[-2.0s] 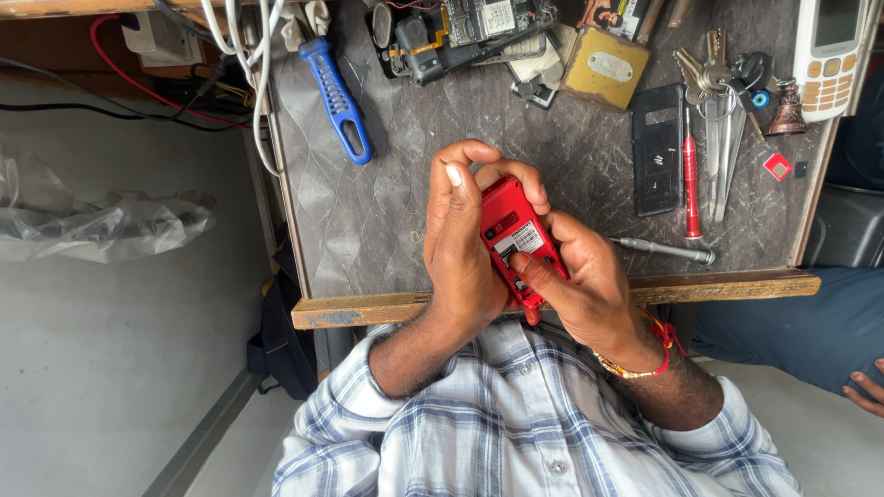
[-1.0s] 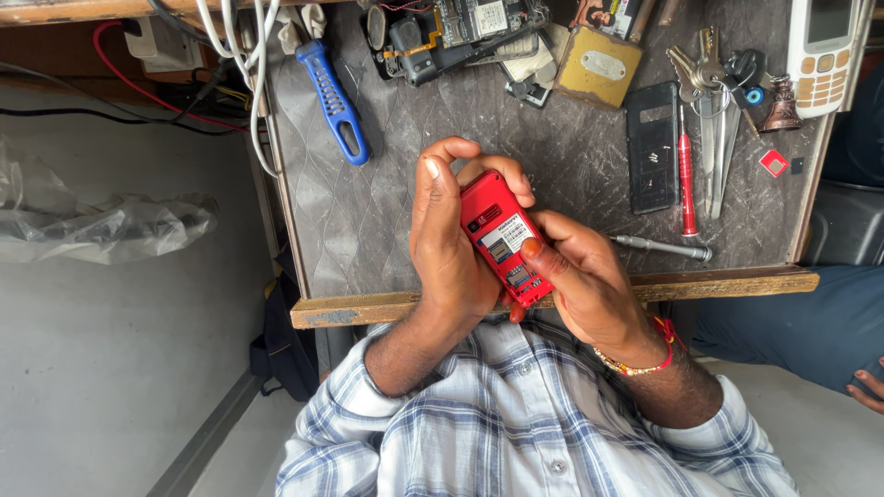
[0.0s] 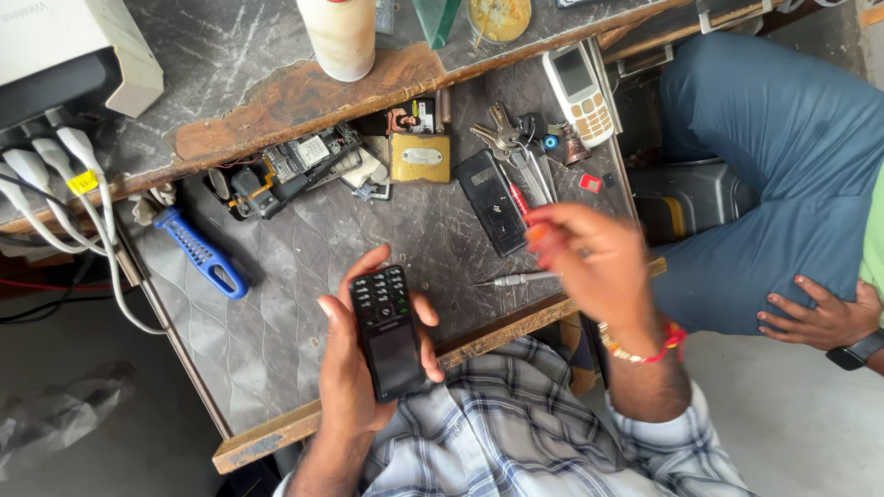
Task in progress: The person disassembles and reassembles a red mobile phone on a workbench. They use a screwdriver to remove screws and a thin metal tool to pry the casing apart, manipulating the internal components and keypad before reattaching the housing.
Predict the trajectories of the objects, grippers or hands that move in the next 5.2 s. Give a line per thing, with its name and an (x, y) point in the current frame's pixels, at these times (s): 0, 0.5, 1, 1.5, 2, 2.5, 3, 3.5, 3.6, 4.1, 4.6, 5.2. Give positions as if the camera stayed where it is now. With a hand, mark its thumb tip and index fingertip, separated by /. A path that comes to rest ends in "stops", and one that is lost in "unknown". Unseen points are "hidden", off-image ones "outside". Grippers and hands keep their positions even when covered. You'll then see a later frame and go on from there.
red and black keypad phone: (388, 333) (384, 328) (386, 331) (385, 332) (381, 331) (375, 329) (370, 365) (368, 358) (366, 359) (361, 359) (367, 357) (355, 359)
flat shiny metal pry tool: (541, 179) hidden hidden hidden (559, 191) (686, 211) (510, 280) (516, 293) (514, 294) (598, 171) (568, 201) (564, 207)
left hand: (317, 299)/(387, 250) (317, 292)/(384, 254) (336, 294)/(398, 268) (333, 292)/(396, 269) (326, 294)/(390, 269) (310, 294)/(375, 254) (303, 336)/(389, 318) (314, 346)/(393, 324) (312, 346)/(392, 324) (304, 345)/(377, 324) (300, 340)/(368, 320) (279, 336)/(341, 318)
right hand: (535, 230)/(526, 214) (522, 195)/(537, 186) (529, 200)/(544, 193) (545, 200)/(561, 193) (593, 218)/(598, 211) (673, 259)/(647, 247) (460, 321)/(443, 301) (460, 325)/(448, 300) (460, 324)/(448, 299) (556, 214)/(548, 204) (598, 228)/(594, 214) (601, 219)/(605, 203)

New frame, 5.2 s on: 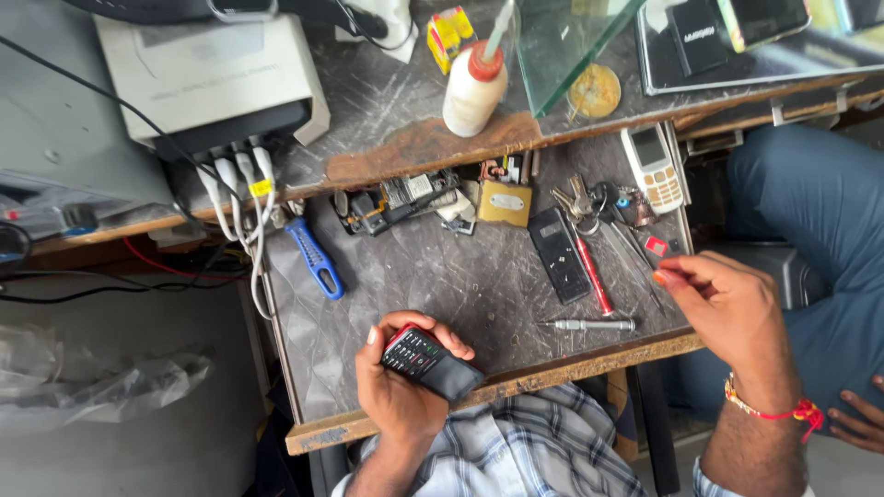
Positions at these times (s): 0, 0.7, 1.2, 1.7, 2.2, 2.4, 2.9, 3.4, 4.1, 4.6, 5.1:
red and black keypad phone: (431, 363) (415, 360) (422, 363) (421, 364) (428, 361) (426, 362) (448, 418) (496, 451) (417, 381) stops
metal tweezers: (637, 247) (637, 247) (637, 247) (637, 247) (637, 247) (637, 247) (637, 247) (637, 247) (637, 247) (637, 247) (632, 264)
left hand: (373, 332)/(424, 326) (348, 327)/(403, 325) (357, 327)/(411, 323) (356, 328)/(411, 325) (364, 325)/(415, 317) (362, 326)/(413, 319) (417, 388)/(480, 411) (483, 416)/(529, 448) (360, 335)/(407, 336) (364, 327)/(408, 330) (364, 326)/(407, 330)
right hand: (662, 277)/(667, 263) (703, 296)/(703, 285) (656, 284)/(665, 277) (676, 298)/(683, 292) (682, 306)/(688, 296) (665, 297)/(674, 287) (637, 293)/(641, 280) (635, 306)/(639, 293) (638, 347)/(643, 339) (678, 291)/(684, 283) (672, 309)/(681, 300)

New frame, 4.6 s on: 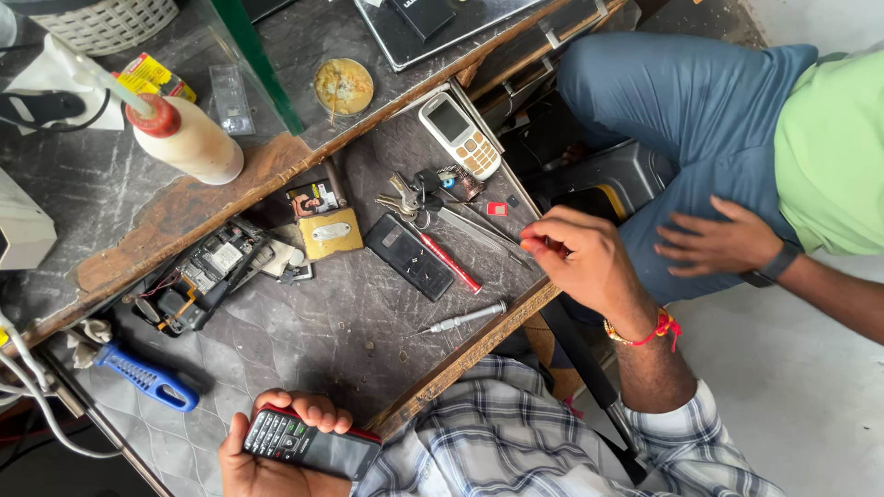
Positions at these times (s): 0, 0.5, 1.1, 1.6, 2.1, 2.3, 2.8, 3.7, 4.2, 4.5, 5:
red and black keypad phone: (312, 443) (314, 439) (317, 434) (311, 443) outside outside outside (275, 451) (288, 474) (283, 477) (280, 485)
flat shiny metal pry tool: (478, 235) (478, 235) (478, 235) (478, 235) (478, 235) (478, 235) (468, 231) (376, 154) stops
metal tweezers: (486, 224) (486, 227) (492, 179) (379, 148) (374, 166) stops
left hand: (234, 422)/(281, 403) (236, 418)/(283, 401) (240, 412)/(285, 393) (231, 421)/(278, 403) outside outside outside (222, 445)/(265, 429) (202, 460)/(246, 438) (196, 466)/(241, 444) (192, 470)/(237, 448)
right hand: (526, 242)/(528, 232) (530, 259)/(535, 247) (538, 204)/(544, 193) (418, 165)/(422, 152) (462, 258)/(466, 237) (479, 251)/(478, 236) (500, 251)/(496, 246) (441, 323)/(398, 323) (495, 166)/(467, 137) (439, 113)/(420, 106) (405, 160)/(374, 139)

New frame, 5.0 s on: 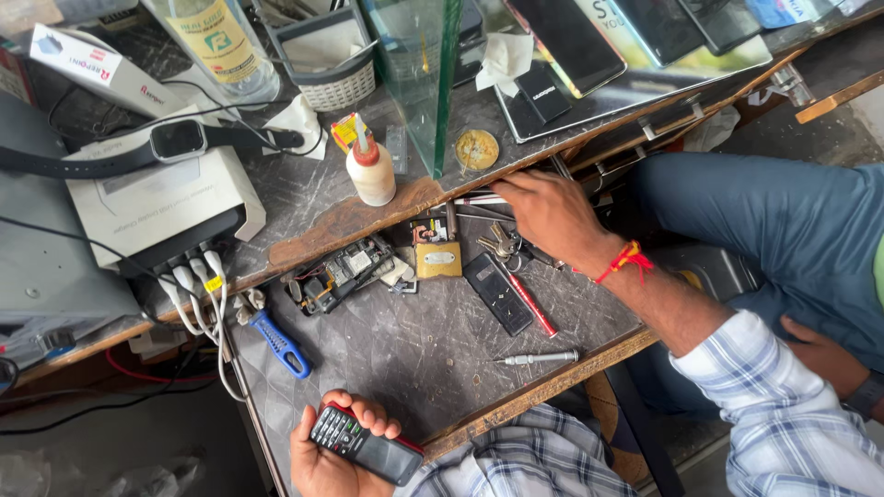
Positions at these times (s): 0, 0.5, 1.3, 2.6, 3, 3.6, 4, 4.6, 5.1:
red and black keypad phone: (366, 445) (362, 445) (361, 445) (356, 429) (379, 414) (415, 434) (410, 427) stops
long thin metal scalpel: hidden hidden hidden (580, 201) (503, 373) (527, 362) (503, 378) (487, 343) (478, 353)
white and gold keypad phone: hidden hidden (582, 265) (564, 230) stops
left hand: (307, 410)/(343, 402) (305, 411)/(340, 405) (302, 413)/(336, 406) (288, 408)/(336, 396) (311, 392)/(349, 380) (378, 410)/(440, 401) (378, 410)/(435, 398) stops
right hand: (517, 203)/(496, 185) (507, 211)/(485, 197) (520, 193)/(506, 182) (592, 224)/(584, 201) (466, 419)/(452, 393) (480, 392)/(458, 385) (447, 401)/(440, 386) (453, 386)/(446, 369) (432, 388)/(428, 376)

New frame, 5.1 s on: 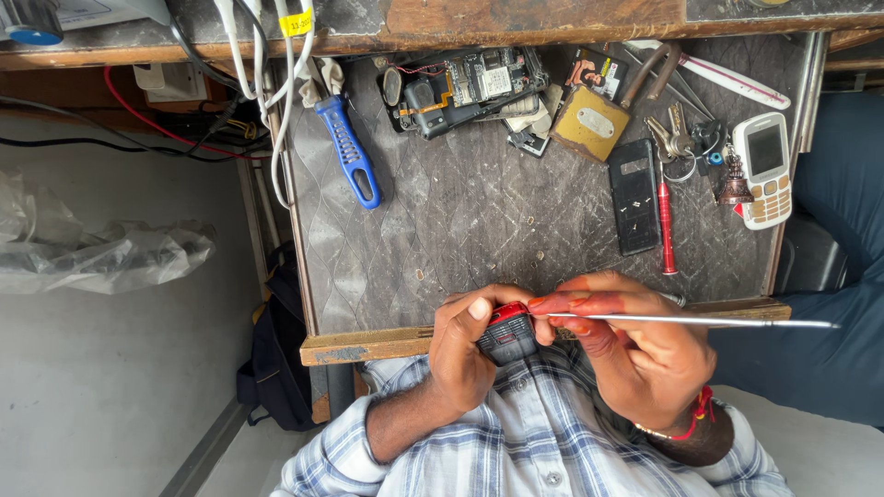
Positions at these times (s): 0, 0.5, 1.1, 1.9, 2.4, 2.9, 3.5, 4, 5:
red and black keypad phone: (507, 333) (507, 330) (505, 331) (505, 331) (505, 330) (510, 330) (526, 327) (534, 325) (521, 274)
long thin metal scalpel: (687, 320) (669, 330) (680, 250) (687, 319) (668, 270) (619, 391) (714, 330) (678, 325) (755, 296)
left hand: (478, 302)/(540, 311) (483, 307)/(508, 289) (472, 291)/(535, 306) (473, 288)/(537, 303) (472, 287)/(535, 301) (475, 280)/(537, 293) (489, 277)/(564, 317) (496, 275)/(558, 311) (488, 160)/(567, 229)
right hand: (582, 326)/(575, 303) (565, 320)/(563, 296) (615, 292)/(599, 284) (582, 313)/(585, 290) (576, 290)/(569, 277) (543, 332)/(567, 339) (594, 330)/(596, 306) (583, 324)/(575, 304) (591, 243)/(605, 242)

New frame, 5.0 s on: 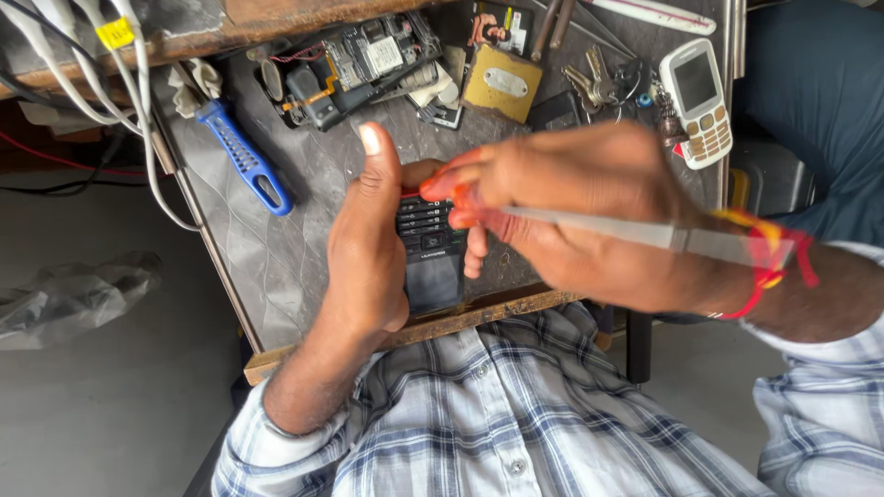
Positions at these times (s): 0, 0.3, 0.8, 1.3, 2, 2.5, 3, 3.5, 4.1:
red and black keypad phone: (430, 251) (408, 242) (476, 251) (446, 276) (490, 192) (502, 181) (604, 180) (667, 187) (677, 190)
long thin metal scalpel: (642, 235) (535, 327) (579, 323) (568, 352) (607, 144) (616, 116) (731, 150) (826, 171) (847, 188)
left hand: (358, 139)/(476, 194) (302, 115)/(423, 134) (468, 270)/(441, 119) (227, 361)/(405, 244) (230, 265)/(337, 190) (191, 284)/(287, 208) (400, 281)/(417, 262) (415, 289)/(418, 270) (558, 179)/(566, 158)
right hand: (473, 209)/(483, 205) (423, 216)/(458, 218) (500, 267)/(489, 243) (524, 286)/(524, 301) (522, 196)/(517, 158) (534, 182)/(525, 146) (659, 179)/(648, 162) (731, 197)/(714, 177) (736, 207)/(726, 179)

